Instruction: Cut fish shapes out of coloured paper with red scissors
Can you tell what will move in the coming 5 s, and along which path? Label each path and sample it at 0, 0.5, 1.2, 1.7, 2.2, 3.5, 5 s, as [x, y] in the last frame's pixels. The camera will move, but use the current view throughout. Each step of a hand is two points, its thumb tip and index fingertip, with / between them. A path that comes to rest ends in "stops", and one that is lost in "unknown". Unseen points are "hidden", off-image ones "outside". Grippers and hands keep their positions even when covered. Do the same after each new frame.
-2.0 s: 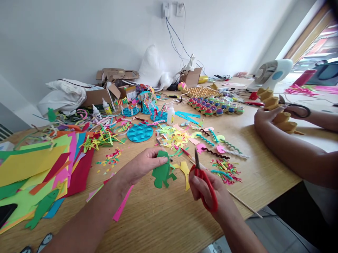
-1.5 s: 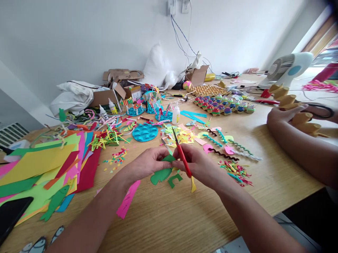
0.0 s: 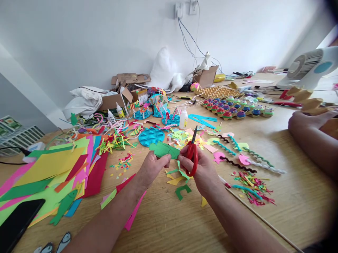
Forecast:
green paper fish: [165, 150] [156, 144] [164, 149] [166, 151] [169, 152] [170, 168] [179, 189]
red scissors: [192, 152] [187, 159] [197, 197] [200, 199] [201, 200] [207, 204] [210, 208]
left hand: [172, 155]/[169, 162] [167, 150]/[168, 154] [179, 157]/[183, 164] [183, 160]/[188, 166] [185, 162]/[188, 167] [171, 166]/[174, 157] [189, 173]/[190, 173]
right hand: [178, 156]/[182, 155] [178, 153]/[179, 166] [182, 185]/[191, 206] [185, 188]/[191, 208] [185, 190]/[191, 210] [193, 193]/[210, 216] [199, 200]/[201, 221]

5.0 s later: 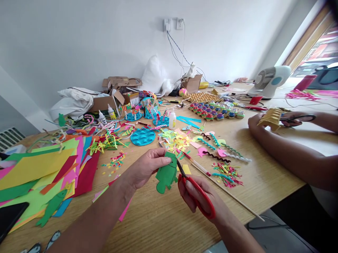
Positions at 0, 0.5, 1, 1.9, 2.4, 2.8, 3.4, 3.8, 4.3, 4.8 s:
green paper fish: [167, 173] [167, 174] [171, 176] [172, 177] [173, 177] [174, 179] [168, 174] [164, 170] [158, 169] [163, 142]
red scissors: [191, 186] [192, 188] [193, 190] [192, 191] [192, 192] [192, 192] [188, 186] [197, 168] [173, 150] [186, 140]
left hand: [174, 159]/[176, 160] [176, 162]/[177, 163] [177, 162]/[179, 164] [180, 162]/[179, 167] [181, 162]/[180, 167] [182, 164]/[182, 169] [176, 160]/[175, 165] [175, 159]/[169, 163] [170, 162]/[161, 163] [167, 146]/[164, 154]
right hand: [183, 180]/[185, 199] [184, 181]/[185, 200] [183, 181]/[185, 200] [184, 183]/[180, 200] [183, 182]/[181, 202] [183, 182]/[179, 200] [183, 178]/[179, 196] [182, 169]/[186, 173] [169, 159]/[169, 156] [174, 142]/[177, 142]

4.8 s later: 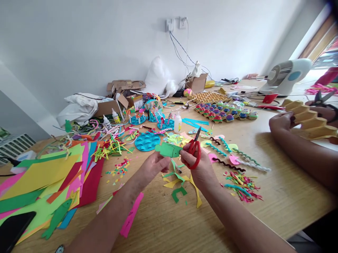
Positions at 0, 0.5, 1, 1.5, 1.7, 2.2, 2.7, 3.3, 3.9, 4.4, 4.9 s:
green paper fish: [169, 150] [158, 155] [162, 156] [162, 155] [165, 158] [166, 159] [167, 160] [168, 161] [169, 162] [172, 164] [172, 165]
red scissors: [194, 148] [190, 152] [185, 156] [196, 202] [193, 203] [193, 202] [193, 201] [193, 200] [196, 202] [198, 205] [199, 205]
left hand: [173, 156]/[170, 164] [166, 158]/[162, 167] [171, 160]/[167, 168] [175, 162]/[176, 165] [177, 164]/[179, 164] [179, 166]/[181, 168] [181, 167]/[181, 169] [180, 168]/[180, 169] [182, 170]/[184, 172] [185, 176]/[186, 176] [184, 173]/[184, 174]
right hand: [181, 151]/[184, 150] [175, 155]/[180, 156] [172, 161]/[176, 157] [183, 194]/[190, 214] [181, 192]/[188, 212] [182, 190]/[186, 209] [183, 191]/[187, 209] [183, 190]/[187, 210] [186, 192]/[187, 211] [188, 195]/[189, 215] [188, 197]/[189, 215]

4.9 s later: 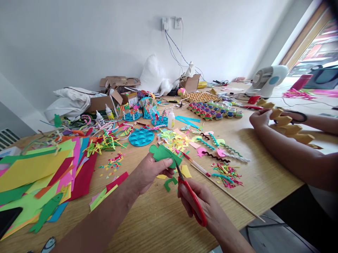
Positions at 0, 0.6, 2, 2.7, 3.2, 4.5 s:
green paper fish: [165, 155] [166, 156] [167, 159] [167, 160] [168, 161] [174, 166]
red scissors: [188, 189] [188, 190] [190, 193] [190, 194] [189, 194] [186, 196]
right hand: [179, 182]/[179, 199] [179, 183]/[179, 200] [179, 186]/[186, 205] [179, 186]/[186, 206] [179, 188]/[184, 206] [181, 185]/[177, 205]

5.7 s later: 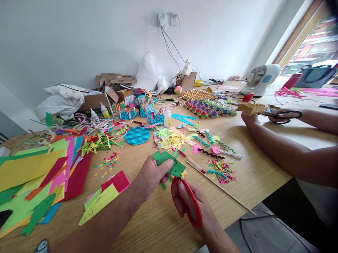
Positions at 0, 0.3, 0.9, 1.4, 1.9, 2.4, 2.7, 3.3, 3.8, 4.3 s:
green paper fish: [171, 164] [169, 164] [171, 166] [169, 165] [166, 166] [164, 167] [163, 166] [164, 166] [164, 167] [168, 167]
left hand: [176, 160]/[171, 165] [175, 161]/[170, 169] [177, 161]/[171, 168] [176, 163]/[170, 169] [174, 167]/[168, 169] [173, 168]/[164, 172] [172, 166]/[164, 170] [172, 168]/[166, 170] [173, 167]/[165, 170] [176, 165]/[171, 170]
right hand: [176, 181]/[174, 199] [176, 181]/[174, 201] [177, 182]/[176, 201] [177, 185]/[177, 203] [177, 187]/[178, 206] [177, 190]/[181, 208] [176, 188]/[179, 206] stops

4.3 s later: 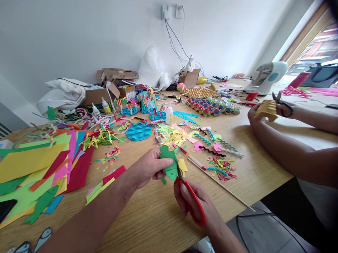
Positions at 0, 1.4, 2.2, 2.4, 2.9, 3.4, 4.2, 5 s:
green paper fish: [169, 162] [171, 163] [170, 165] [169, 165] [167, 166] [170, 167] [172, 168] [173, 168]

